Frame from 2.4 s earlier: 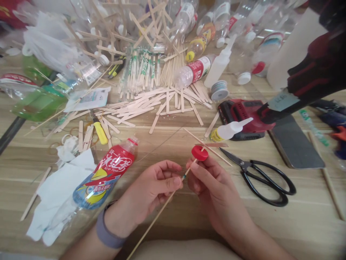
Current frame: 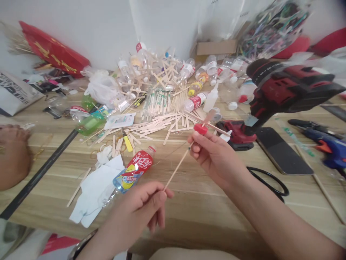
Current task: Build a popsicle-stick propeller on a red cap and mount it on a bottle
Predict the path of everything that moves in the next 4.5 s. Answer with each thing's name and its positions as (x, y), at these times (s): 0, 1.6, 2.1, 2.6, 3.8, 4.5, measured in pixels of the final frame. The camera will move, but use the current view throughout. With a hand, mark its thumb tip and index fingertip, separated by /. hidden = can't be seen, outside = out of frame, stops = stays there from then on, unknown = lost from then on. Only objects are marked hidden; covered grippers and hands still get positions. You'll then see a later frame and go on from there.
popsicle-stick propeller with red cap, skewer and string: (200, 130) (172, 60) (194, 67) (173, 116) (185, 115) (187, 113)
plastic bottle with red and blue label: (129, 176) hidden (127, 236) (146, 181) (161, 167) (161, 169)
right hand: (190, 133)/(195, 136) (167, 60)/(172, 79) (189, 67)/(190, 84) (164, 113)/(173, 122) (180, 110)/(182, 119) (181, 109)/(184, 119)

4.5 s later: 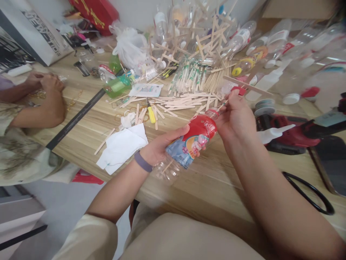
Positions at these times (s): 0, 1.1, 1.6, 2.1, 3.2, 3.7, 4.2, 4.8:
popsicle-stick propeller with red cap, skewer and string: (238, 91) (229, 92) (221, 99) (225, 98) (201, 97) (193, 94) (204, 101) (203, 100)
plastic bottle with red and blue label: (188, 146) (187, 146) (184, 151) (188, 154) (182, 147) (178, 141) (184, 152) (179, 152)
left hand: (189, 123)/(206, 136) (192, 126)/(205, 137) (190, 128)/(199, 139) (194, 133)/(202, 142) (195, 133)/(196, 127) (189, 125)/(191, 129) (195, 131)/(196, 130) (188, 126)/(200, 132)
right hand: (231, 84)/(231, 98) (219, 89)/(223, 100) (220, 98)/(209, 104) (220, 99)/(211, 105) (226, 191)/(206, 188) (214, 211)/(220, 214) (192, 156)/(187, 141) (208, 149)/(207, 135)

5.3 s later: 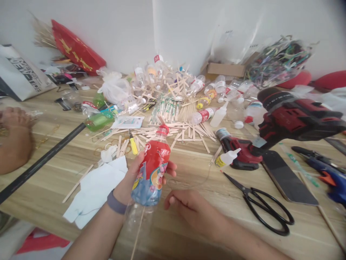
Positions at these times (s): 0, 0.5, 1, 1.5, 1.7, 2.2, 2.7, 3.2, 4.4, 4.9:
popsicle-stick propeller with red cap, skewer and string: (163, 131) (176, 139) (187, 149) (190, 154) (191, 158) (190, 152) (194, 156) (184, 148) (188, 159) (188, 161)
plastic bottle with red and blue label: (148, 182) (156, 194) (164, 201) (159, 206) (157, 210) (160, 202) (164, 205) (164, 193) (170, 202) (171, 205)
left hand: (144, 151)/(169, 160) (154, 163)/(175, 183) (169, 174)/(185, 180) (160, 173)/(186, 195) (159, 175)/(187, 201) (171, 175)/(185, 180) (172, 177)/(188, 192) (182, 175)/(181, 166) (190, 187)/(187, 176) (194, 192)/(189, 180)
right hand: (170, 198)/(165, 212) (187, 174)/(177, 166) (196, 139)/(179, 145) (199, 151)/(182, 144) (201, 158)/(183, 148) (201, 147)/(180, 143) (201, 148)/(184, 150) (189, 142)/(179, 142) (182, 149)/(178, 152) (183, 152)/(184, 160)

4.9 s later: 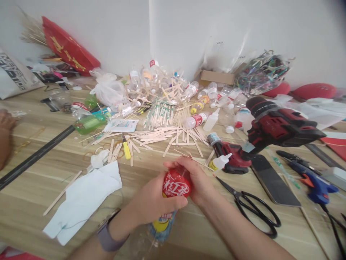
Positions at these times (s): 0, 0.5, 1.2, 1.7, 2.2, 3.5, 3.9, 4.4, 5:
popsicle-stick propeller with red cap, skewer and string: (182, 167) (186, 166) (187, 167) (150, 132) (142, 131) (135, 131) (134, 131) (135, 131) (137, 133)
plastic bottle with red and blue label: (164, 213) (156, 218) (161, 219) (142, 174) (141, 171) stops
left hand: (187, 199)/(182, 186) (178, 190)/(184, 195) (188, 197)/(183, 190) (141, 145)/(156, 155) (134, 142)/(152, 151) (135, 146)/(148, 152) (135, 144)/(147, 153) (137, 146)/(148, 152) (137, 147)/(148, 152)
right hand: (177, 157)/(178, 165) (179, 156)/(179, 165) (181, 153)/(186, 168) (163, 182)/(152, 179) (170, 185)/(165, 186) (155, 232)/(155, 246) (159, 229)/(152, 241) (157, 226)/(150, 244) (155, 245)/(159, 255)

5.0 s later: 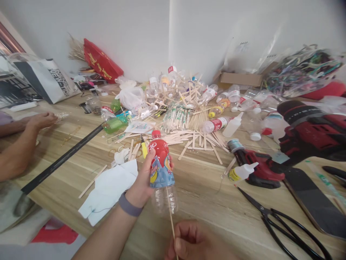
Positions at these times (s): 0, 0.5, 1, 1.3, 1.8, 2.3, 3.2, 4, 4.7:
popsicle-stick propeller with red cap, skewer and string: (156, 134) (158, 135) (166, 137) (164, 137) (169, 139) (169, 139) (175, 142) (179, 144) (187, 153)
plastic bottle with red and blue label: (161, 171) (162, 172) (162, 177) (161, 174) (162, 178) (163, 178) (166, 184) (167, 185) (169, 192)
left hand: (156, 148)/(166, 153) (158, 148)/(168, 154) (161, 150)/(176, 160) (160, 150)/(172, 158) (165, 154)/(173, 160) (165, 152)/(172, 160) (173, 158)/(178, 163) (176, 162)/(179, 166) (183, 169)/(184, 178)
right hand: (172, 243)/(175, 256) (171, 249)/(178, 252) (176, 177)/(176, 161) (191, 179)/(187, 188) (249, 191)/(240, 193) (317, 184)/(310, 193) (202, 169)/(193, 176) (242, 181)/(235, 187) (218, 177)/(211, 189)

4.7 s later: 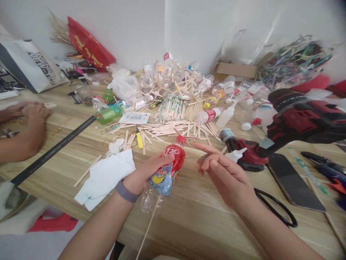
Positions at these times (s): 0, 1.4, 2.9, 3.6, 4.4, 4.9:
popsicle-stick propeller with red cap, skewer and string: (181, 140) (176, 137) (177, 136) (174, 134) (180, 139) (175, 134)
plastic bottle with red and blue label: (163, 177) (161, 172) (161, 173) (159, 171) (162, 176) (159, 172)
left hand: (177, 156)/(178, 164) (176, 152)/(173, 158) (177, 153)/(173, 159) (174, 150)/(170, 157) (179, 156)/(176, 161) (170, 149)/(169, 157)
right hand: (209, 160)/(203, 172) (231, 155)/(222, 164) (265, 165)/(253, 174) (299, 149)/(300, 166) (195, 150)/(189, 159) (228, 146)/(220, 152)

